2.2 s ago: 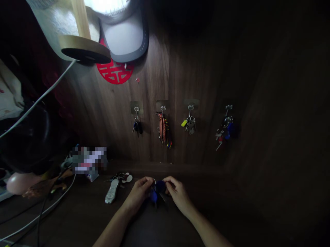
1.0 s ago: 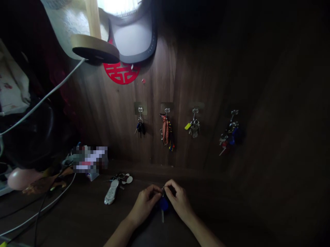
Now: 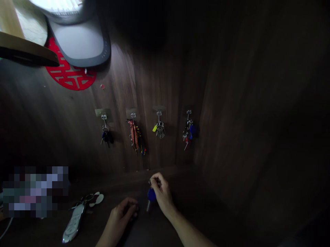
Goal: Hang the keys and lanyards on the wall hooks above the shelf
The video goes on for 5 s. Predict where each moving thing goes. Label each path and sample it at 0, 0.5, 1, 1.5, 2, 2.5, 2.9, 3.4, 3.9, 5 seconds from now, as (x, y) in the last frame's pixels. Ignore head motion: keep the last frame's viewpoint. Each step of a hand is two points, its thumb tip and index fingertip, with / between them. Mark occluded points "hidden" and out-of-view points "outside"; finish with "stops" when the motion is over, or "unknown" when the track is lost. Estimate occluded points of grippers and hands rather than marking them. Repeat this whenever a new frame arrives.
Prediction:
blue key with blue fob: (151, 195) (176, 159) (194, 129) (191, 130) stops
silver car fob keychain: (76, 220) (76, 220) (76, 220) (76, 220) (76, 220) (76, 220) (76, 220) (76, 220) (76, 220) (109, 219)
left hand: (139, 203)/(138, 207) (139, 203)/(138, 207) (138, 202)/(138, 206) (137, 202)/(138, 206) (138, 204)/(138, 208) (138, 206)/(139, 209) (138, 206)/(139, 209) (137, 208)/(140, 212) (130, 223)/(138, 220) (99, 219)/(107, 214)
right hand: (151, 178)/(151, 182) (179, 150)/(179, 152) (195, 118)/(193, 120) (192, 119)/(190, 120) (195, 133)/(195, 128) (184, 155)/(182, 151) (161, 189)/(154, 187) (156, 202)/(149, 205) (154, 203)/(149, 206) (152, 202)/(148, 206)

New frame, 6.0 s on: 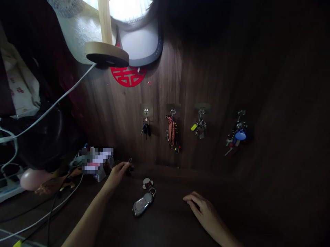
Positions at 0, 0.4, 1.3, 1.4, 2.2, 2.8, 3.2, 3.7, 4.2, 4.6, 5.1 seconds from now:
black-headed key on ring: (129, 169) (133, 156) (144, 132) stops
silver car fob keychain: (143, 202) (143, 202) (143, 202) (143, 202) (143, 202) (143, 202) (147, 197) (148, 200) (144, 202) (142, 202) (147, 187)
left hand: (130, 163)/(132, 166) (134, 149)/(136, 151) (146, 120)/(145, 125) (146, 120)/(144, 124) (139, 144)/(139, 145) (139, 182)/(140, 182) (149, 203)/(149, 190) (140, 207)/(153, 195) (155, 193)/(159, 200) (153, 193)/(152, 196) (148, 169)/(146, 171)

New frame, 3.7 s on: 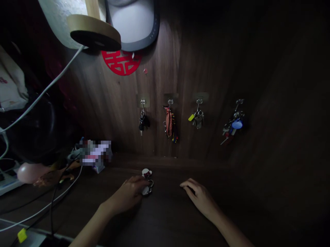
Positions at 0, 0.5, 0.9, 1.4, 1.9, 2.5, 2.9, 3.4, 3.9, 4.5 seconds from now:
silver car fob keychain: (146, 188) (143, 190) (141, 190) (145, 176) (142, 152) (145, 125) (144, 129) (147, 128) (144, 129) (144, 129)
left hand: (139, 194)/(151, 183) (153, 181)/(157, 187) (151, 181)/(150, 184) (145, 159)/(144, 161) (142, 136)/(141, 139) (142, 107)/(141, 109) (141, 111)/(141, 113) (141, 123)/(139, 121) (139, 160)/(140, 157) (144, 183)/(145, 188)

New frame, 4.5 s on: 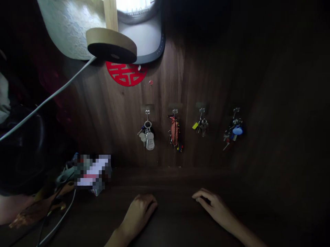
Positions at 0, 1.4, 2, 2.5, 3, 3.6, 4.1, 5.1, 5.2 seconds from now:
silver car fob keychain: (150, 140) (150, 140) (150, 140) (151, 141) (147, 141) (145, 139) (143, 136) (131, 180) (128, 184)
dark key bunch: (143, 131) (143, 131) (143, 131) (149, 133) (151, 132) (155, 132) (155, 130) hidden hidden
left hand: (156, 204)/(158, 209) (121, 181)/(126, 157) (143, 138)/(139, 128) (151, 132)/(146, 129) (151, 132)/(147, 127) (151, 131)/(148, 129) (150, 128)/(147, 124) (137, 189)/(140, 173) (133, 192)/(137, 176)
right hand: (196, 197)/(193, 201) (191, 181)/(188, 155) (162, 149)/(161, 141) (153, 137)/(154, 130) (154, 138)/(153, 130) (158, 125)/(150, 117) (158, 119)/(148, 114) (159, 127)/(147, 119) (160, 136)/(147, 128)

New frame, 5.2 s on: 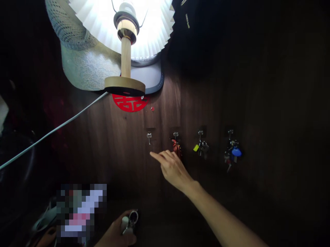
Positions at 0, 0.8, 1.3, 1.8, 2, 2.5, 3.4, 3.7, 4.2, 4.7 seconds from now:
silver car fob keychain: (128, 226) hidden hidden hidden hidden (156, 233) stops
orange and multicolored lanyard bunch: hidden (181, 157) (185, 155) (191, 154) (188, 152) (183, 160) hidden hidden hidden hidden
key bunch with yellow tag: (202, 148) (202, 148) (202, 148) hidden hidden hidden (205, 149) (207, 147) (209, 147) (212, 148)
left hand: (135, 238)/(138, 213) (177, 163)/(171, 154) (190, 153)/(186, 156) (187, 143)/(188, 150) (185, 140)/(188, 148) (185, 157)/(181, 164) (213, 150)/(201, 143) (222, 146)/(212, 147) (224, 148)/(217, 149) (219, 143)/(220, 146)
right hand: (164, 162)/(151, 153) (185, 160)/(179, 151) (195, 150)/(184, 142) (191, 144)/(180, 137) (191, 143)/(180, 137) (196, 147)/(183, 138) (214, 157)/(207, 147) (220, 158)/(211, 150) (224, 143)/(210, 135) (218, 142)/(207, 136)

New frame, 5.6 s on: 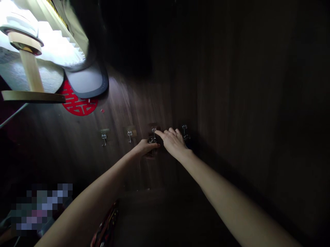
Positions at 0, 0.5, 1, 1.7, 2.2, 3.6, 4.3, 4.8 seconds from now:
blue key with blue fob: (187, 146) (187, 146) (187, 146) (184, 142) (185, 141) (150, 214) (149, 234) (149, 234)
key bunch with yellow tag: (152, 144) (144, 175) (132, 209) stops
key bunch with red and blue tags: (185, 151) (185, 151) (185, 151) (188, 149) (187, 151) (144, 228) (131, 234) (131, 234)
left hand: (161, 143)/(158, 145) (153, 174)/(150, 176) (148, 183)/(148, 175) (195, 141)/(192, 143) (197, 141)/(192, 146) (146, 221)/(144, 198) (88, 218)/(93, 221) (79, 225)/outside
right hand: (163, 137)/(155, 133) (172, 143)/(159, 134) (195, 143)/(193, 139) (197, 148)/(190, 142) (195, 138)/(184, 128) (172, 193)/(162, 177) (161, 212)/(156, 209) (144, 210)/(147, 220)

